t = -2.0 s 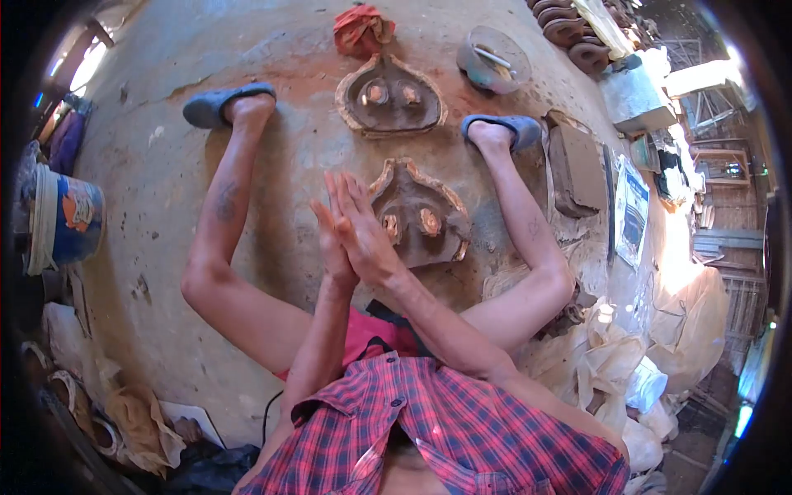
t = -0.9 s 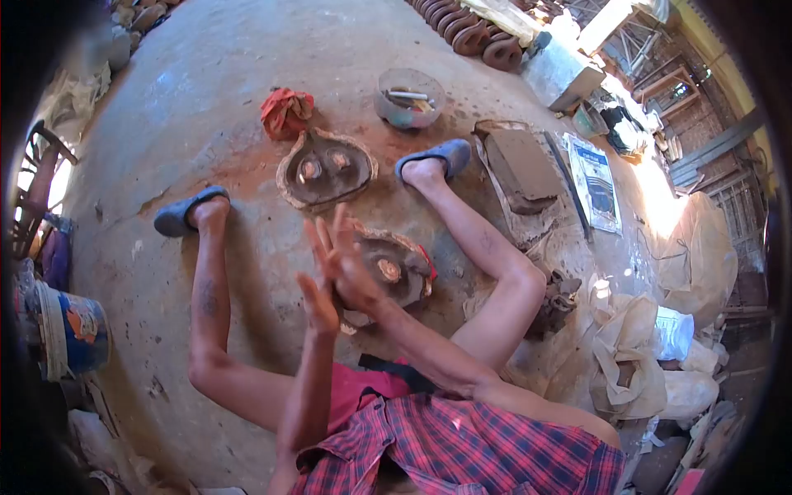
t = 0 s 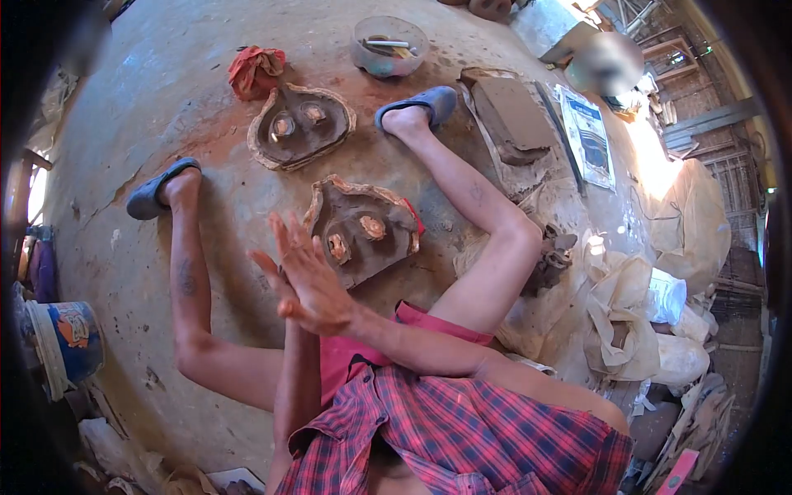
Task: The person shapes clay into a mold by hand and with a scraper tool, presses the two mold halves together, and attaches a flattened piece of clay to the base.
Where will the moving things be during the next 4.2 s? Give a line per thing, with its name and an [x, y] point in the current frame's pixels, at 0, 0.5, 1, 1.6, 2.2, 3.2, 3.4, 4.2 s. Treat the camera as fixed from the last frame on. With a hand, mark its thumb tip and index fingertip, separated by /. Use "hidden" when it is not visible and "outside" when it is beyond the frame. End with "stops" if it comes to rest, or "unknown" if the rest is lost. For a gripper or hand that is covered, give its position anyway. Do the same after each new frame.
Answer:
rolled clay coil: [304, 266] [295, 264] [315, 232] [334, 218] [333, 223] [339, 226] [343, 229] [346, 240]
left hand: [256, 283]/[280, 219] [261, 252]/[297, 207] [270, 234]/[293, 194] [297, 251]/[294, 239] [291, 246]/[291, 236] stops
right hand: [278, 276]/[296, 207] [293, 255]/[317, 196] [319, 233]/[316, 204] [342, 219]/[327, 216] [348, 228]/[331, 220] [359, 245]/[347, 225] [360, 252]/[349, 229] [356, 265]/[355, 242]

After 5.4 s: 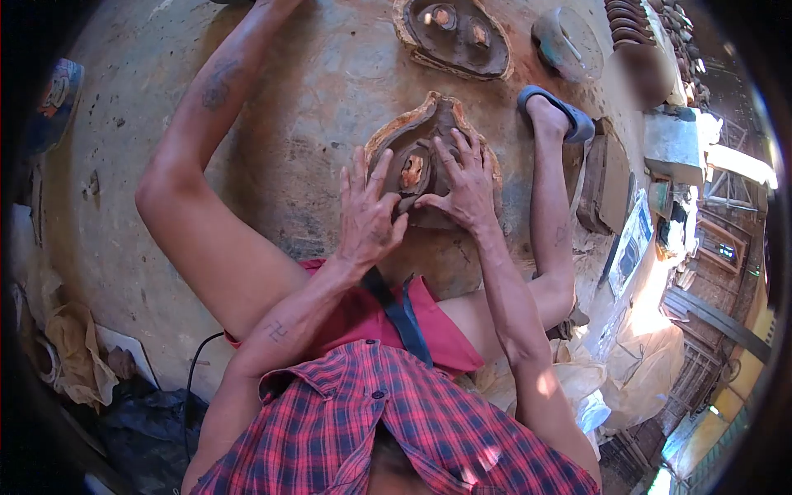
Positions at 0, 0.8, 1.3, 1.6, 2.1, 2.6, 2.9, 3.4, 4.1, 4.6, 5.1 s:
rolled clay coil: [423, 189] [426, 182] [422, 180] [423, 178] [428, 178] [437, 177] [437, 178] [436, 173] [436, 168] hidden hidden
left hand: [402, 218]/[396, 202] [380, 191]/[393, 166] [383, 182]/[388, 159] [381, 176]/[391, 156] [367, 168]/[370, 138] [373, 191]/[372, 167] [374, 193]/[373, 169] [374, 191]/[371, 168] [376, 187]/[373, 163] [377, 187]/[376, 163] [376, 182]/[383, 161]
right hand: [418, 205]/[433, 141] [400, 202]/[435, 136] [394, 195]/[436, 154] [394, 188]/[434, 165] [391, 183]/[439, 169] [396, 190]/[443, 176] [400, 182]/[445, 178] [404, 170]/[443, 178] [417, 165]/[452, 168] [406, 173]/[422, 161] [402, 193]/[414, 166]

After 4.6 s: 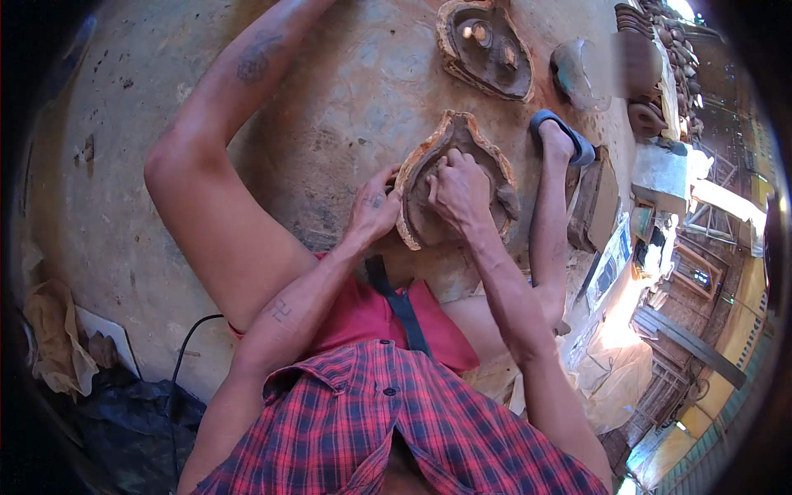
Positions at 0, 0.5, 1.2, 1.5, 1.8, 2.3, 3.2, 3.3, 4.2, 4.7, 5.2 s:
small piece of clay: [509, 200] [508, 202] [506, 216] hidden hidden hidden [507, 216] [505, 221] hidden hidden [484, 237]
left hand: [402, 190]/[401, 166] [402, 185]/[409, 165] [406, 168]/[412, 146] [408, 169]/[414, 148] [407, 169]/[411, 151] [406, 167]/[412, 151] [406, 165]/[411, 149] [410, 158]/[415, 142] [414, 140]/[420, 130] stops
right hand: [429, 180]/[445, 169] [423, 198]/[437, 174] [435, 221]/[426, 200] [462, 204]/[470, 200] [451, 180]/[465, 166] [428, 189]/[461, 171] [515, 170]/[511, 166] [518, 184]/[513, 181] [479, 186]/[473, 156] [444, 226]/[465, 190] [437, 240]/[464, 202]

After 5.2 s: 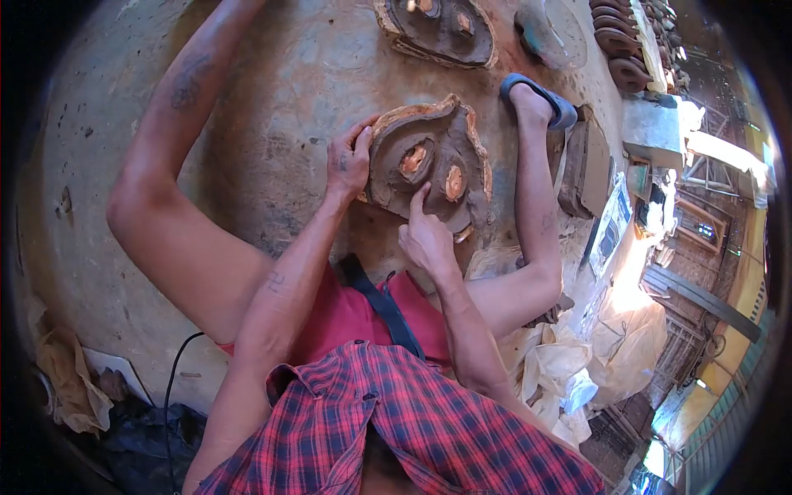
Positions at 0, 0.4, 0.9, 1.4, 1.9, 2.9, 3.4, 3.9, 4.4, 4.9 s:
small piece of clay: [459, 220] hidden hidden hidden [484, 210] hidden hidden hidden hidden [580, 190]
left hand: [366, 129]/[373, 118] [367, 128]/[375, 117] [366, 130]/[375, 121] [366, 127]/[377, 116] [366, 129]/[374, 119] [551, 223]/[546, 182] [679, 370]/[671, 115] [711, 208]/[623, 69] [571, 107]/[555, 77] [552, 112]/[550, 101]
right hand: [410, 230]/[435, 185] [421, 202]/[447, 156] [406, 196]/[457, 127] [391, 184]/[465, 142] [479, 198]/[517, 185] [583, 320]/[627, 202] [629, 305]/[640, 170] [683, 330]/[696, 149] [662, 254]/[648, 116] [600, 241]/[602, 112]

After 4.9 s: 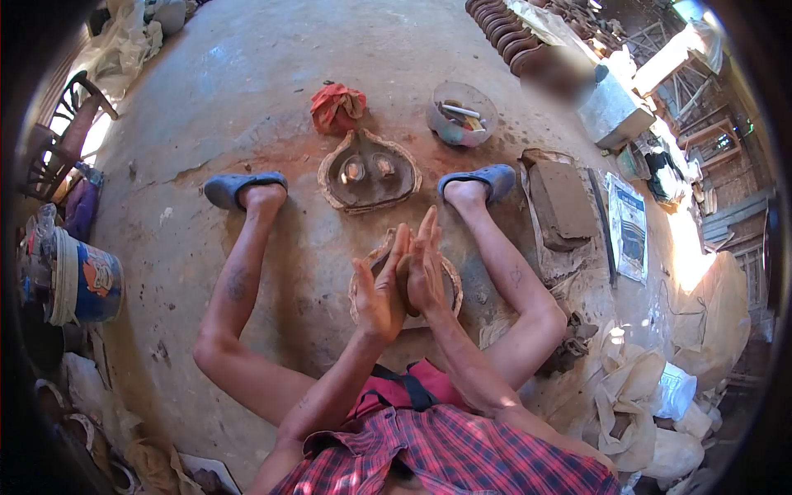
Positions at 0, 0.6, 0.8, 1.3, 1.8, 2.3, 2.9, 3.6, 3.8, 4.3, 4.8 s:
small piece of clay: [403, 278] [388, 275] [375, 280] [371, 295] [413, 312] [416, 308] [411, 301] [409, 289] [409, 283] stops
left hand: [351, 260]/[400, 225] [348, 267]/[386, 235] [334, 270]/[370, 231] [351, 279]/[363, 261] [415, 318]/[406, 316] [411, 312]/[404, 311] [406, 306]/[397, 295] [405, 285]/[400, 269] [403, 280]/[402, 262] [404, 271]/[405, 253] [404, 264]/[404, 249]
right hand: [371, 309]/[391, 229] [391, 261]/[423, 222] [384, 272]/[420, 233] [397, 321]/[402, 304] [433, 314]/[435, 307] [432, 311]/[438, 283] [420, 308]/[439, 265] [415, 299]/[436, 265] [414, 295]/[437, 264] [410, 287]/[437, 263] [409, 282]/[439, 263]

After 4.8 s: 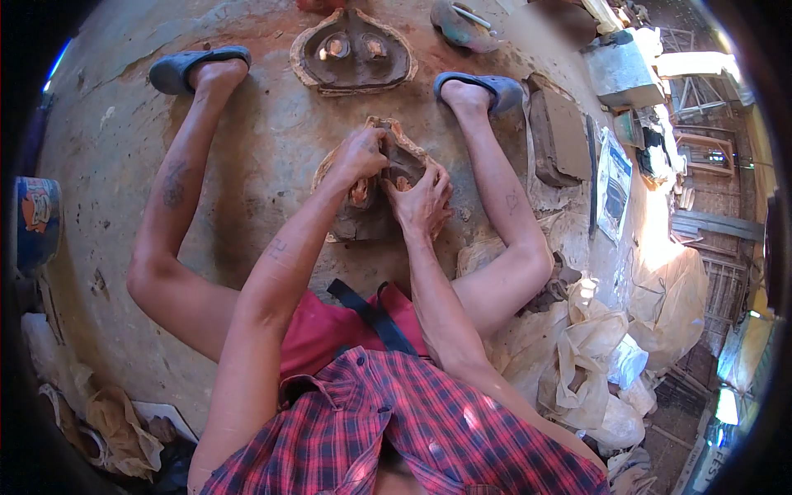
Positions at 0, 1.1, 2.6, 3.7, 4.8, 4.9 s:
left hand: [384, 161]/[386, 142] [368, 175]/[362, 131] [330, 158]/[323, 131] [322, 165]/[325, 151] stops
right hand: [388, 183]/[427, 165] [399, 140]/[417, 116] [422, 181]/[402, 161] [432, 196]/[422, 180] [415, 216]/[419, 214] [412, 215]/[417, 213]

